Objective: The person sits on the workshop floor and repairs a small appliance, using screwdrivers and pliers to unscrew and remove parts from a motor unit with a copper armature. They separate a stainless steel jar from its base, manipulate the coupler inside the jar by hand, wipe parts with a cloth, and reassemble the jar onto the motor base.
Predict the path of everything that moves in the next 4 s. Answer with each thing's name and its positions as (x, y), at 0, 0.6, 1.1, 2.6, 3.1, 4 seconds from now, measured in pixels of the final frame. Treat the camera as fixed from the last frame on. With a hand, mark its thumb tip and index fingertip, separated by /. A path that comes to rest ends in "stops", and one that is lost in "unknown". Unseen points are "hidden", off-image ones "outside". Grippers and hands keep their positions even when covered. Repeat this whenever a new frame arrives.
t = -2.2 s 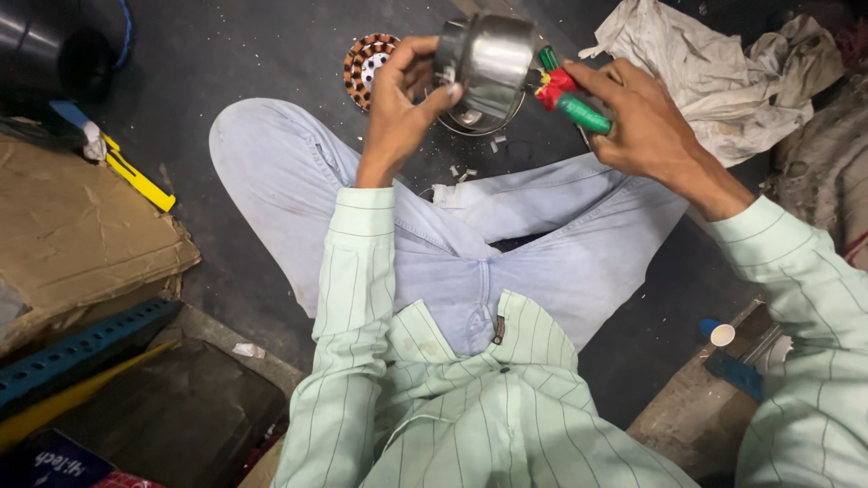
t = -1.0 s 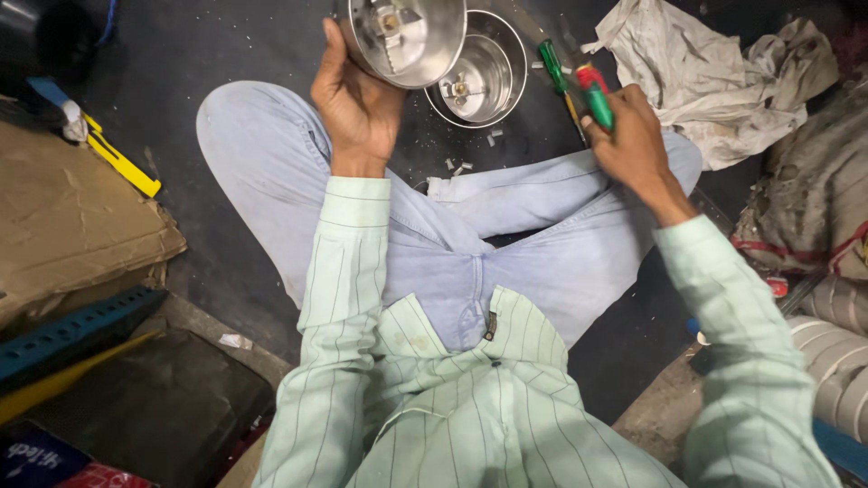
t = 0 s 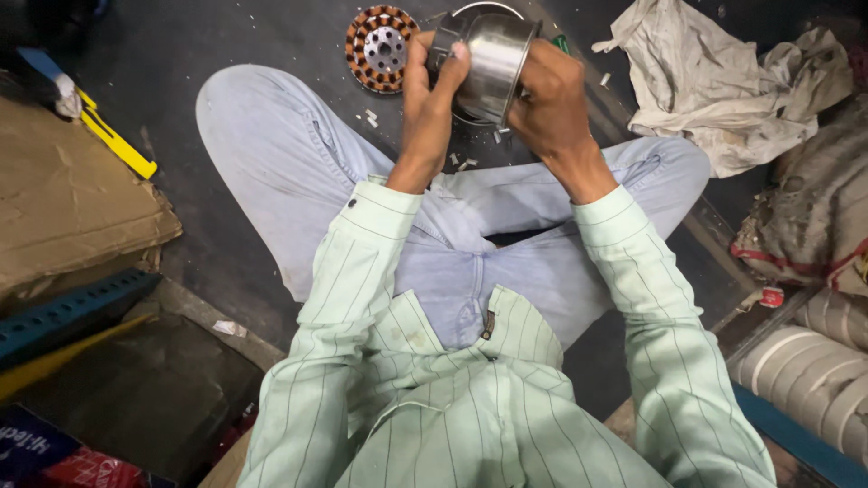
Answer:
small steel mixer jar with black base: (486, 65) (471, 69) (469, 71) (474, 66) (470, 68) (467, 63)
left hand: (460, 54)/(456, 47) (429, 45)/(448, 48) stops
right hand: (494, 79)/(487, 54) (493, 79)/(496, 69) (490, 74)/(494, 65) (500, 79)/(497, 59) stops

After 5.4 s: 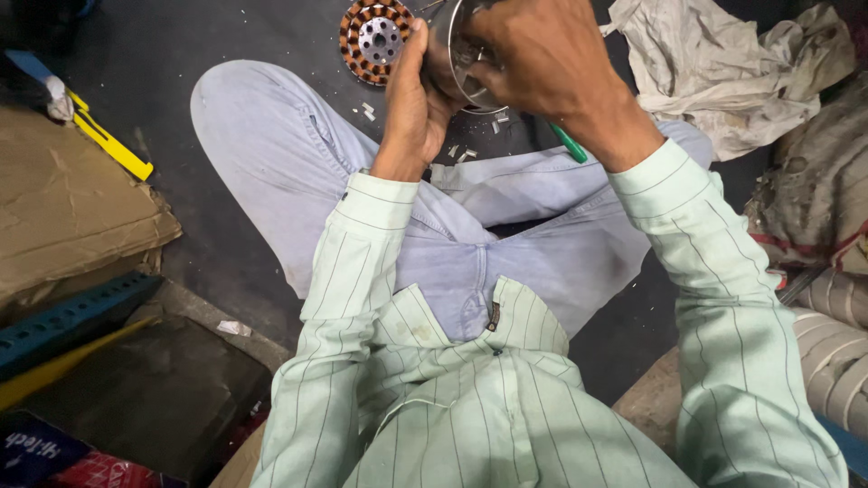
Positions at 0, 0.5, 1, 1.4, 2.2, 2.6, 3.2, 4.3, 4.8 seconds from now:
small steel mixer jar with black base: (461, 54) (473, 53) (448, 43) (457, 50) (446, 57) (449, 59) (433, 66) (474, 47) (397, 38)
left hand: (413, 29)/(439, 31) (402, 27)/(436, 20) (374, 10)/outside (386, 12)/(431, 3) (394, 18)/(438, 15) (395, 26)/(437, 19) (379, 41)/(444, 36) (369, 49)/outside (366, 24)/(390, 9)
right hand: (483, 69)/(487, 43) (510, 58)/(533, 26) (551, 45)/(570, 30) (526, 38)/(537, 25) (471, 62)/(470, 51) (485, 39)/(496, 46) (490, 66)/(472, 54) (516, 73)/(513, 75) (450, 81)/(458, 83)

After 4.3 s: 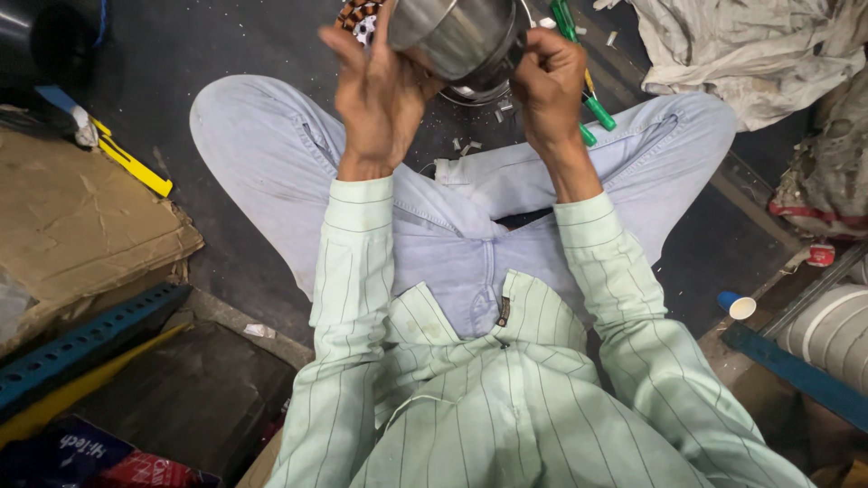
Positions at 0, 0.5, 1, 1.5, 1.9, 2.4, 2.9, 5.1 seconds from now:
small steel mixer jar with black base: (458, 38) (382, 36) (358, 40) (370, 33) (394, 35) (444, 37) (485, 61) (414, 46)
white plastic coupler with metal shaft: hidden hidden (530, 41) (542, 21) hidden hidden hidden (542, 17)
left hand: (345, 55)/outside (347, 27)/(375, 7) (312, 28)/(344, 3) (349, 14)/outside (372, 20)/outside (471, 81)/outside (496, 93)/(461, 1) (340, 34)/outside
right hand: (509, 59)/(505, 62) (437, 75)/(446, 77) (541, 46)/(544, 55) (538, 14)/(545, 10) outside/(574, 7) (563, 4)/outside (515, 65)/(517, 49) unknown

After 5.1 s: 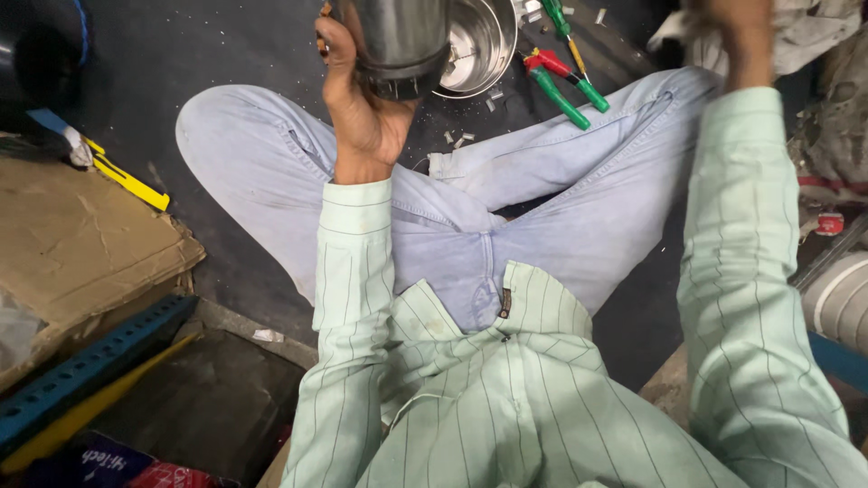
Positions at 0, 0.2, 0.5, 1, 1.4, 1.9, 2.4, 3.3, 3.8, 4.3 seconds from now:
small steel mixer jar with black base: (397, 41) (414, 45) (427, 74) (413, 61) (436, 80) (448, 45) (425, 47) (391, 39) (368, 32) (364, 33)
dirty white cloth: hidden (766, 6) (726, 26) (571, 118) (578, 86) (618, 86) (593, 98) (613, 75) (580, 94) outside
left hand: (320, 34)/outside (335, 45)/(384, 0) (330, 51)/(372, 15) (366, 40)/(396, 30) (390, 39)/(413, 25) (466, 78)/outside (441, 81)/(393, 8) (375, 68)/(366, 2) (380, 68)/outside (350, 31)/(336, 2)

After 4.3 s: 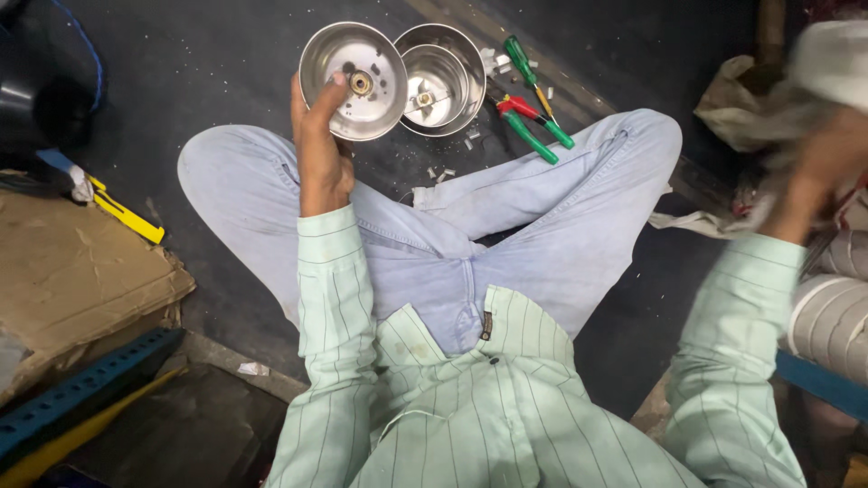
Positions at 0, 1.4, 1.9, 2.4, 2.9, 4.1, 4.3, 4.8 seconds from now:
small steel mixer jar with black base: (353, 81) (366, 82) (369, 128) (370, 130) (416, 129) (392, 134) (471, 169) (500, 158)
dirty white cloth: (800, 88) (714, 103) stops
white plastic coupler with metal shaft: (487, 60) (505, 41) (493, 77) (453, 98) hidden hidden hidden hidden
left hand: (340, 80)/(329, 56) (338, 96)/(359, 70) (342, 137)/(373, 107) (336, 133)/(369, 121) (397, 128)/(408, 112) (382, 157)/(358, 105) (453, 178)/(442, 146) (482, 155)/(485, 114)
right hand: (779, 115)/(811, 79) (496, 56)/(502, 23) (480, 163)/(489, 93) (440, 164)/(448, 121) (479, 130)/(480, 113) (530, 69)/(533, 63) (506, 74)/(502, 74) (515, 72)/(512, 63)

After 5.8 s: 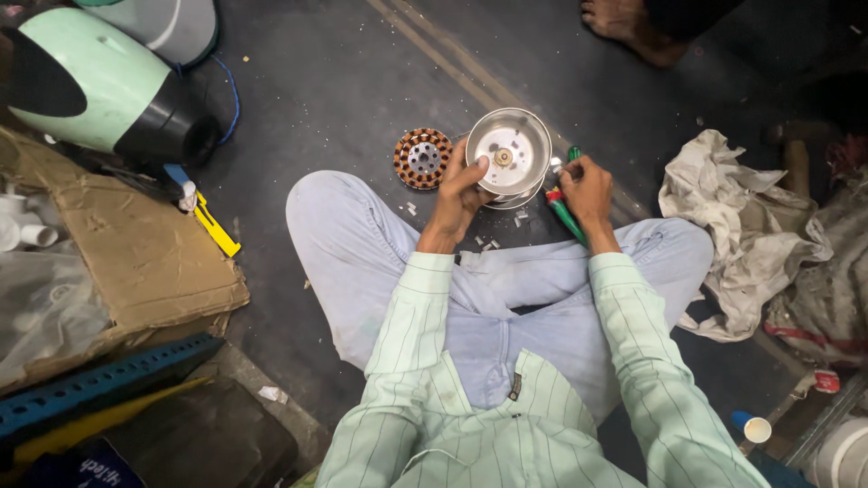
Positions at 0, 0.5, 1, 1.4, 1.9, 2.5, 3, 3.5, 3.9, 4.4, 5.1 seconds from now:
small steel mixer jar with black base: (507, 152) (512, 153) (515, 166) (512, 161) (511, 161) (503, 159) (503, 161) (511, 166) (509, 164) (508, 169) (524, 141)
left hand: (483, 160)/(484, 133) (487, 163)/(484, 132) (489, 171)/(492, 131) (492, 167)/(483, 130) (495, 169)/(486, 128) (491, 173)/(482, 132) (489, 169)/(479, 132) (497, 177)/(483, 132) (495, 178)/(482, 132) (494, 180)/(487, 139) (475, 166)/(484, 136)
right hand: (563, 171)/(569, 167) (563, 169)/(565, 162) (566, 168)/(567, 162) (597, 145)/(594, 142) (516, 176)/(509, 166) (527, 159)/(521, 146) (527, 173)/(507, 160) (525, 175)/(508, 161) (533, 171)/(512, 154) (540, 175)/(517, 154) (512, 177)/(526, 153)

